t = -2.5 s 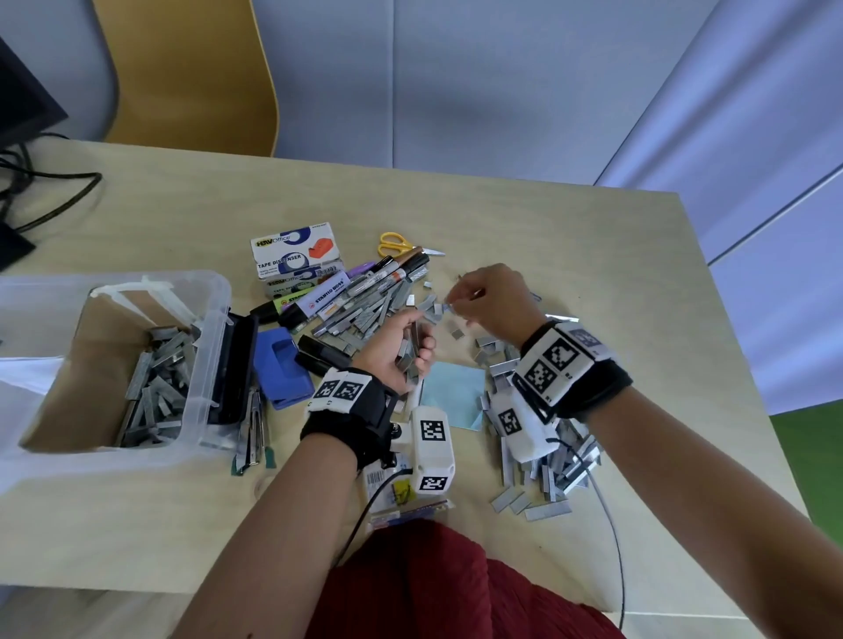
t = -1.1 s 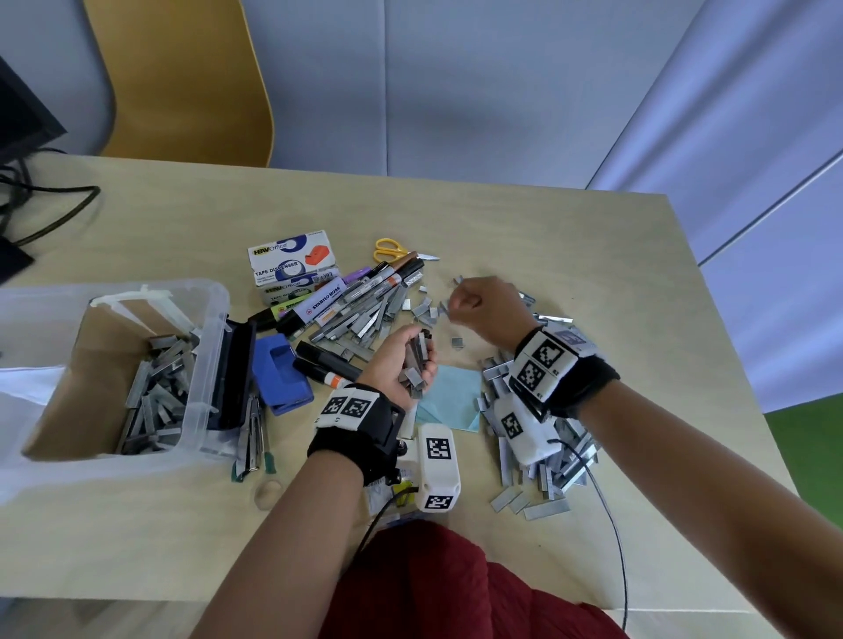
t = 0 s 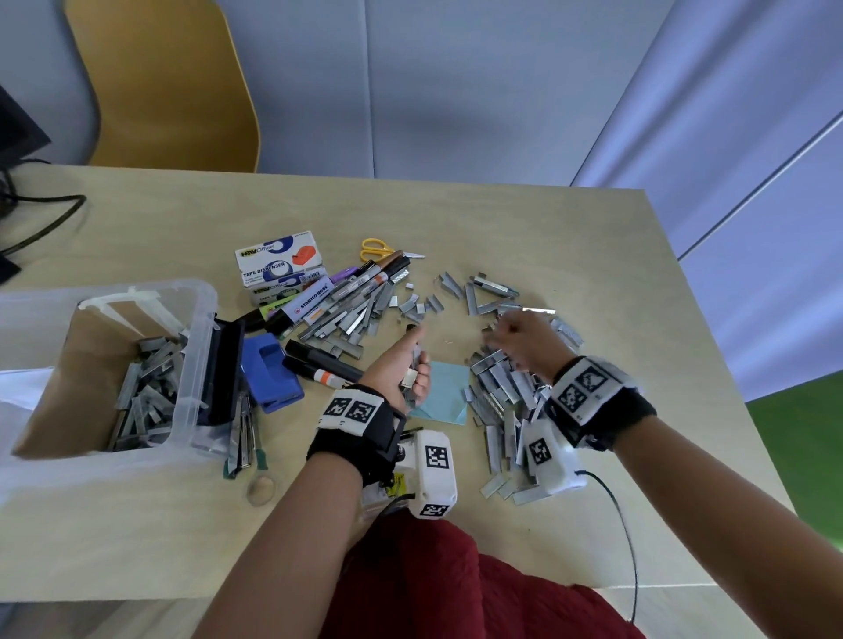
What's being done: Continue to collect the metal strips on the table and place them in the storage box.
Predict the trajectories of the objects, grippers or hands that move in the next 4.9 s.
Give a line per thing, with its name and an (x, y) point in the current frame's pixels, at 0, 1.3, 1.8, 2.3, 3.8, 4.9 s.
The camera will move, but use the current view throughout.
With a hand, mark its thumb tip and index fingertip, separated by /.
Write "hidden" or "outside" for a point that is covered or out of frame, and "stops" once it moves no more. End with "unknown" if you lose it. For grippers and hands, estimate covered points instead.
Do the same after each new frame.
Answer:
bunch of metal staple strips: (411, 375) hidden hidden (251, 276) hidden hidden
bunch of metal staple strips: hidden hidden hidden (405, 333) (70, 368) hidden
left hand: (425, 323)/(423, 358) (482, 374)/(474, 366) (474, 376)/(460, 387) (262, 228)/(259, 242) (29, 380)/(57, 360) (392, 348)/(409, 362)
right hand: (489, 336)/(495, 343) (503, 389)/(525, 378) (505, 380)/(523, 397) (399, 324)/(411, 348) (60, 386)/(86, 410) (497, 396)/(497, 385)

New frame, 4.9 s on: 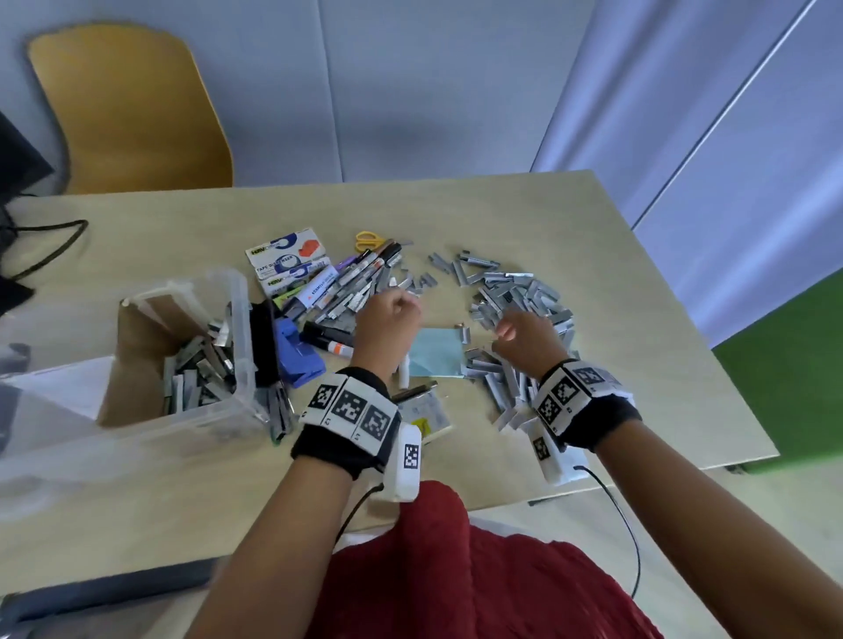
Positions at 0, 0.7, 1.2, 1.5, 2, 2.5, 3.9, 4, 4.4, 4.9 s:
bunch of metal staple strips: hidden hidden (445, 356) (430, 360) (423, 361) (455, 358) (432, 381) (433, 381) (455, 372) (435, 380)
left hand: (408, 304)/(425, 312) (437, 346)/(450, 347) (426, 323)/(462, 332) (411, 326)/(440, 342) (406, 323)/(430, 343) (448, 326)/(469, 344) (429, 346)/(438, 362) (429, 346)/(439, 363) (438, 338)/(466, 353) (434, 326)/(439, 358)
right hand: (498, 342)/(495, 336) (484, 357)/(487, 351) (452, 325)/(450, 315) (486, 358)/(473, 340) (477, 358)/(468, 349) (468, 317)/(467, 315) (498, 370)/(490, 359) (492, 359)/(494, 353) (464, 347)/(454, 334) (506, 304)/(494, 308)

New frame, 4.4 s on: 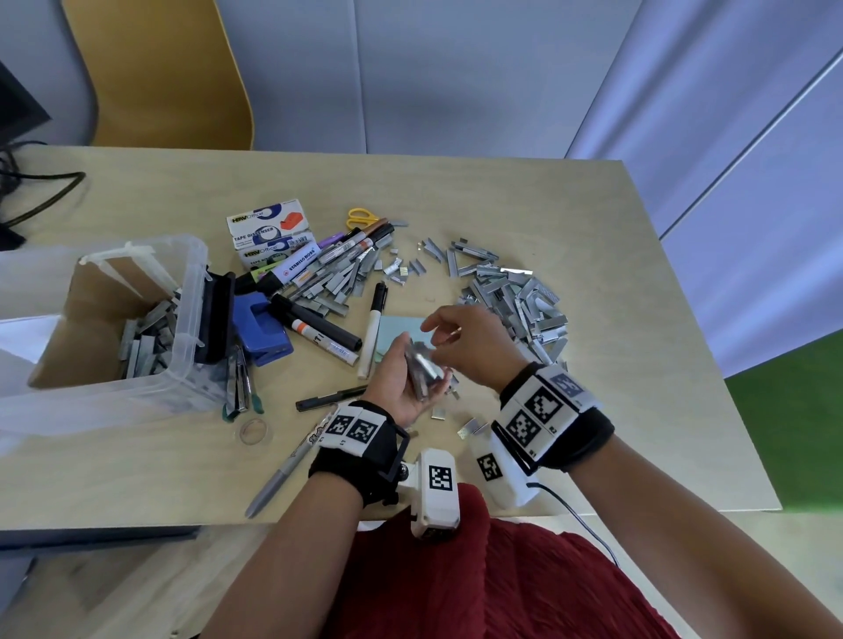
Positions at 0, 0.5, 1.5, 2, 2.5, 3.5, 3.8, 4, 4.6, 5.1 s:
bunch of metal staple strips: (421, 370) (396, 376) (436, 346) (385, 347) (415, 339) (414, 364) (408, 353) (433, 355) (447, 395) (275, 259)
bunch of metal staple strips: hidden (493, 331) hidden hidden hidden (507, 346) (507, 347) (507, 347) (507, 349) (433, 341)
left hand: (409, 331)/(436, 351) (403, 318)/(403, 353) (437, 360)/(429, 355) (397, 312)/(405, 315) (442, 351)/(426, 359) (445, 343)/(453, 349) (446, 325)/(436, 342) (454, 371)/(439, 379) (446, 399)/(426, 390) (306, 270)/(302, 287)
right hand: (429, 345)/(422, 329) (483, 303)/(471, 306) (452, 349)/(454, 346) (451, 356)/(458, 355) (483, 327)/(497, 342) (480, 310)/(500, 329) (467, 364)/(472, 353) (459, 357)/(469, 364) (494, 308)/(491, 330) (421, 302)/(413, 323)

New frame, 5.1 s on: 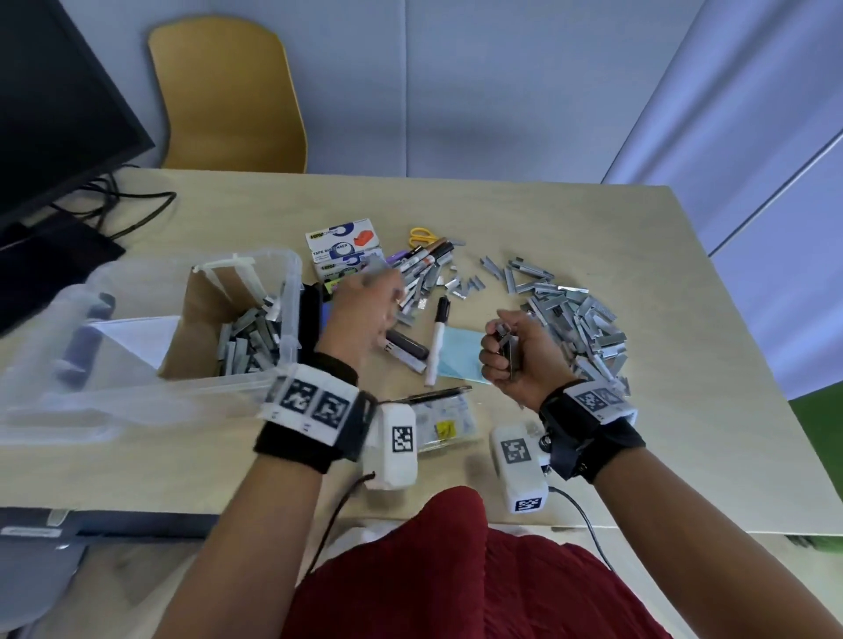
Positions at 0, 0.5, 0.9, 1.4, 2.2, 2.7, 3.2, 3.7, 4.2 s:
bunch of metal staple strips: (375, 270) (253, 303) hidden hidden hidden hidden hidden hidden hidden
bunch of metal staple strips: (508, 350) (383, 325) (309, 320) hidden hidden hidden hidden hidden hidden
left hand: (399, 281)/(400, 296) (251, 267)/(241, 285) (208, 262)/(210, 270) (171, 318)/(171, 306) (368, 277)/(380, 279) (455, 356)/(464, 343) (464, 360)/(468, 341) (466, 351)/(489, 363) (457, 349)/(481, 355)
right hand: (494, 314)/(493, 332) (364, 293)/(363, 309) (297, 285)/(286, 293) (219, 317)/(203, 328) (483, 339)/(470, 329) (488, 395)/(476, 395) (526, 402)/(510, 408) (495, 346)/(483, 344) (506, 365)/(503, 371)

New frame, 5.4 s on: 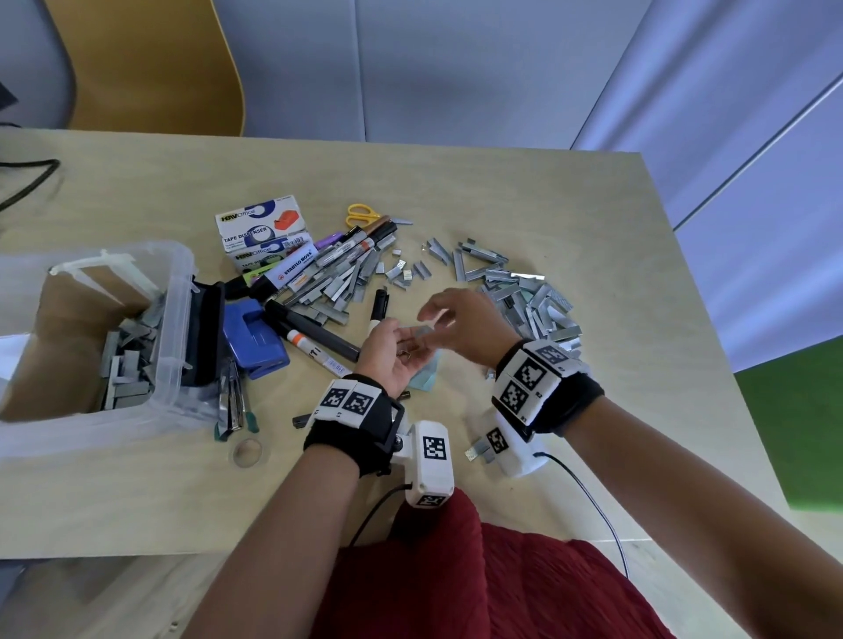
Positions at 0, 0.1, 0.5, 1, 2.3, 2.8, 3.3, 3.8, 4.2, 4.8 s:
bunch of metal staple strips: (414, 339) (407, 346) (400, 350) (401, 351) (403, 353) (403, 352) (414, 343) (404, 352) (418, 345) (411, 351)
left hand: (398, 322)/(422, 330) (399, 322)/(419, 332) (399, 327)/(414, 339) (402, 328)/(416, 340) (403, 330)/(417, 342) (403, 330)/(418, 341) (413, 319)/(427, 332) (404, 326)/(418, 337) (417, 322)/(429, 326) (410, 323)/(420, 334)
right hand: (421, 334)/(419, 322) (427, 310)/(425, 303) (447, 294)/(433, 310) (463, 305)/(449, 311) (474, 347)/(464, 332) (463, 343)/(466, 342) (437, 295)/(433, 296) (449, 348)/(447, 339) (426, 333)/(427, 323) (475, 350)/(468, 351)

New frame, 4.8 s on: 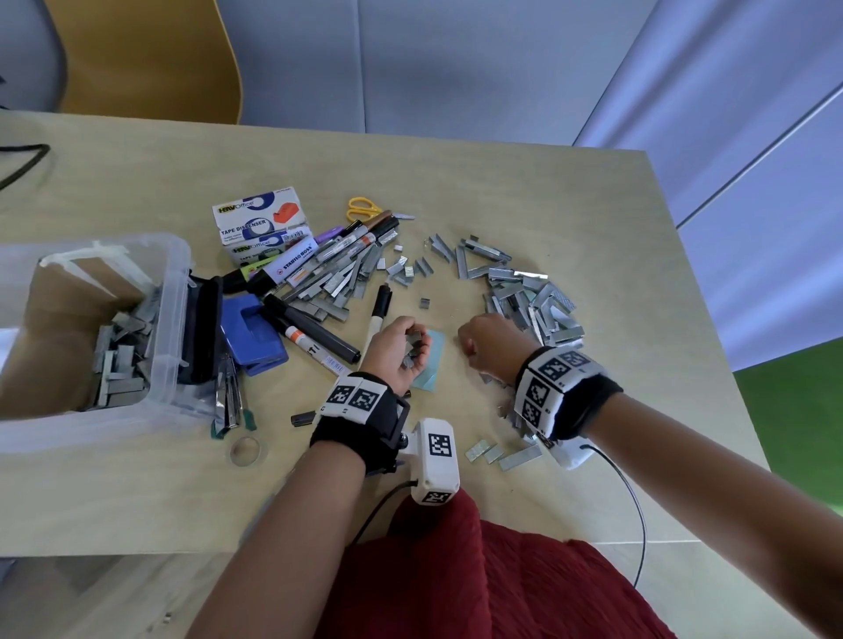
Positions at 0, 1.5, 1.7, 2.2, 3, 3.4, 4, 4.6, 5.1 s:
bunch of metal staple strips: (412, 350) (416, 353) (416, 354) (422, 348) (415, 354) (414, 356) (424, 355) (419, 359) (386, 361)
left hand: (411, 322)/(422, 333) (419, 330)/(429, 340) (417, 329)/(428, 341) (423, 325)/(434, 335) (413, 328)/(429, 341) (413, 331)/(428, 341) (431, 320)/(442, 330) (422, 335)/(426, 348) (388, 342)/(393, 354)
right hand: (477, 349)/(469, 351) (483, 336)/(475, 324) (480, 332)/(475, 330) (434, 324)/(438, 311) (469, 354)/(462, 359) (468, 351)/(462, 353) (426, 330)/(423, 332) (469, 389)/(458, 384) (451, 344)/(463, 341)

